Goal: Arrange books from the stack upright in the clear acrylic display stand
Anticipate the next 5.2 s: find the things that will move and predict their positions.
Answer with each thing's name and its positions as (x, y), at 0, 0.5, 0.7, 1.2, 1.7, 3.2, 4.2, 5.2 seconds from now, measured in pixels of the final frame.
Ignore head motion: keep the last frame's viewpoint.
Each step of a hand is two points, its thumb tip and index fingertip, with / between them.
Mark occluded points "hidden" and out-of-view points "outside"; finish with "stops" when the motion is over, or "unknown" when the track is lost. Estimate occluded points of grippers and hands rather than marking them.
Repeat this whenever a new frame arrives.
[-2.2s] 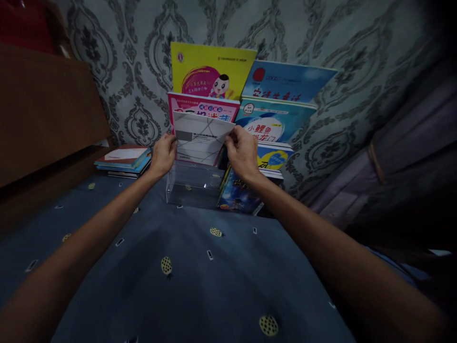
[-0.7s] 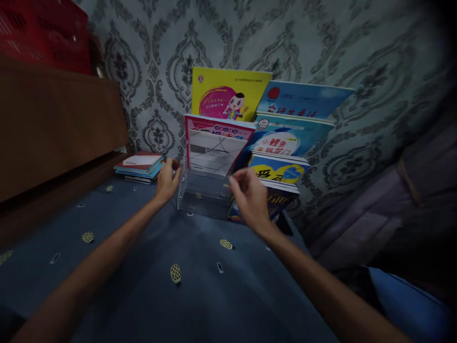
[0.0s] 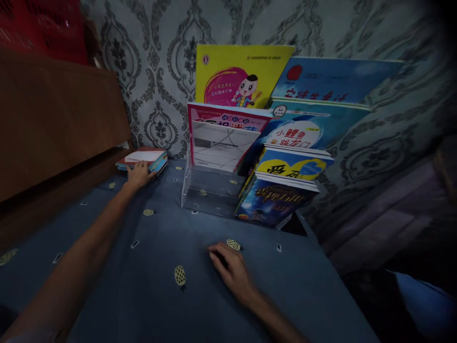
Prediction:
red-brown picture puzzle book: (144, 156) (143, 160) (144, 162) (143, 187) (146, 210) (181, 259) (234, 291) (235, 288)
left hand: (155, 171)/(149, 163) (145, 174)/(149, 169) (144, 175)/(149, 173) (154, 205)/(156, 204) (163, 224)/(162, 224) (164, 227)/(156, 218) (205, 240)/(204, 231) (203, 241)/(208, 237)
right hand: (211, 253)/(205, 255) (210, 255)/(205, 258) (210, 255)/(205, 258) (210, 255)/(205, 258) (210, 255)/(204, 259) (215, 260)/(208, 259) (235, 272)/(234, 259) (207, 246)/(202, 226)

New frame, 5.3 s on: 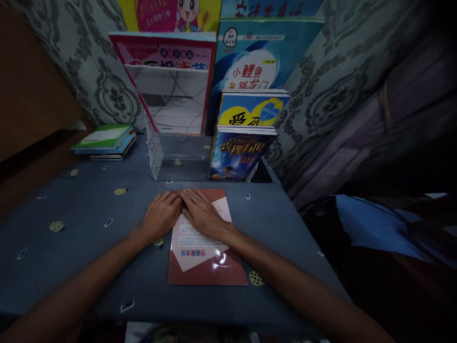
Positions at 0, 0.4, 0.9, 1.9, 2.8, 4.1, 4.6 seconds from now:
red-brown picture puzzle book: (204, 233) (203, 234) (203, 234) (206, 234) (207, 225) (205, 215) (206, 215)
left hand: (179, 205)/(184, 200) (180, 204)/(183, 201) (192, 203)/(195, 198) (224, 217)/(231, 207) (225, 281)/(239, 234) (226, 231)/(231, 220) (230, 258)/(238, 255)
right hand: (182, 209)/(178, 193) (204, 209)/(199, 193) (227, 190)/(219, 181) (229, 187)/(220, 181) (230, 187)/(221, 182) (227, 190)/(217, 185) (227, 191)/(216, 185)

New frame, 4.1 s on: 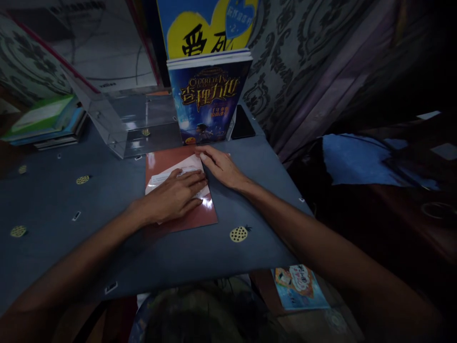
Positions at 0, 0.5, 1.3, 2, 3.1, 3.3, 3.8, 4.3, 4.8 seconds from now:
red-brown picture puzzle book: (179, 187) (179, 187) (176, 190) (176, 189) (173, 191) (174, 190) (177, 208) (181, 240) (175, 243)
left hand: (203, 199)/(210, 185) (207, 225)/(218, 219) (205, 242)/(217, 219) (170, 251)/(184, 233) (143, 252)/(156, 238) (141, 252)/(155, 239) (160, 270)/(163, 237) (153, 290)/(168, 270) (91, 300)/(128, 245)
right hand: (198, 153)/(190, 151) (198, 155)/(189, 151) (194, 170)/(187, 159) (193, 175)/(188, 165) (146, 179)/(137, 174) (147, 171)/(141, 165) (145, 191)/(138, 181) (142, 219)/(135, 203) (160, 197)/(155, 195)

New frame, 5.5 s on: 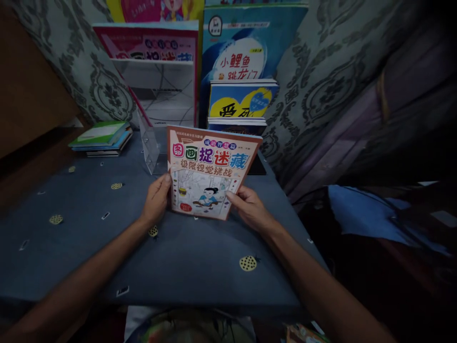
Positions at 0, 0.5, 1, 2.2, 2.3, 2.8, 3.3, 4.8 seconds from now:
red-brown picture puzzle book: (208, 174) (186, 211) (178, 219) (179, 217) (179, 217) (179, 216) (179, 215) (175, 217)
left hand: (171, 174)/(181, 173) (173, 184)/(171, 191) (169, 192)/(169, 191) (218, 216)/(222, 206) (218, 218)/(222, 206) (202, 206)/(211, 211) (199, 208)/(204, 215) (197, 211)/(204, 220)
right hand: (227, 193)/(215, 188) (222, 190)/(218, 192) (217, 199)/(214, 195) (227, 198)/(216, 199) (228, 199)/(217, 199) (210, 214)/(207, 211) (164, 271)/(160, 258) (162, 265)/(155, 271)

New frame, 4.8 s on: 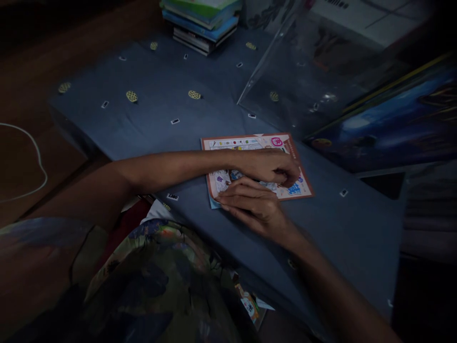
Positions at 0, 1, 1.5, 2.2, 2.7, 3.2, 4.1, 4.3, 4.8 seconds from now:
red-brown picture puzzle book: (255, 169) (256, 172) (256, 164) (263, 157) (266, 156) (264, 157) (247, 176) (248, 175) (246, 172)
left hand: (278, 179)/(282, 193) (285, 205)/(301, 191) (270, 197)/(295, 186) (255, 191)/(289, 190) (257, 190)/(288, 190) (263, 188)/(285, 178) (287, 141)/(290, 136) (289, 141)/(294, 136) (300, 167)/(312, 165)
right hand: (222, 205)/(212, 205) (223, 222)/(219, 214) (330, 198)/(314, 184) (294, 209)/(283, 201) (302, 208)/(283, 204) (291, 212)/(283, 205) (319, 193)/(308, 183) (315, 192)/(308, 186) (310, 193)/(308, 187)

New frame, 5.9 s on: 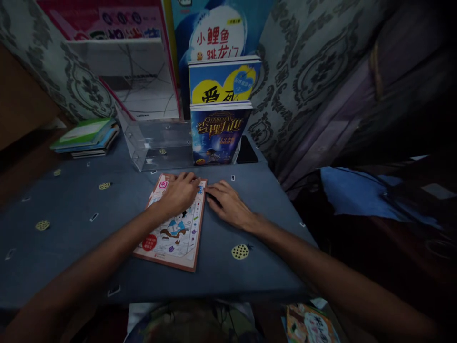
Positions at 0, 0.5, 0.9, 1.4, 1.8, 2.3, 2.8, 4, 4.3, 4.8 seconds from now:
red-brown picture puzzle book: (174, 219) (172, 219) (173, 219) (173, 214) (173, 213) (173, 213) (172, 214) (169, 205) stops
left hand: (197, 188)/(200, 182) (194, 187)/(209, 182) (193, 187)/(208, 183) (191, 184)/(205, 178) (191, 185)/(205, 180) (191, 185)/(204, 181) (192, 193)/(204, 194) (198, 243)/(206, 222) (197, 245)/(206, 236) (192, 247)/(205, 237)
right hand: (207, 198)/(198, 193) (207, 199)/(199, 193) (207, 200)/(197, 192) (204, 203)/(195, 195) (202, 222)/(192, 215) (195, 263)/(189, 250) (195, 259)/(193, 256) (207, 239)/(201, 237) (211, 246)/(201, 242) (210, 247)/(204, 241)

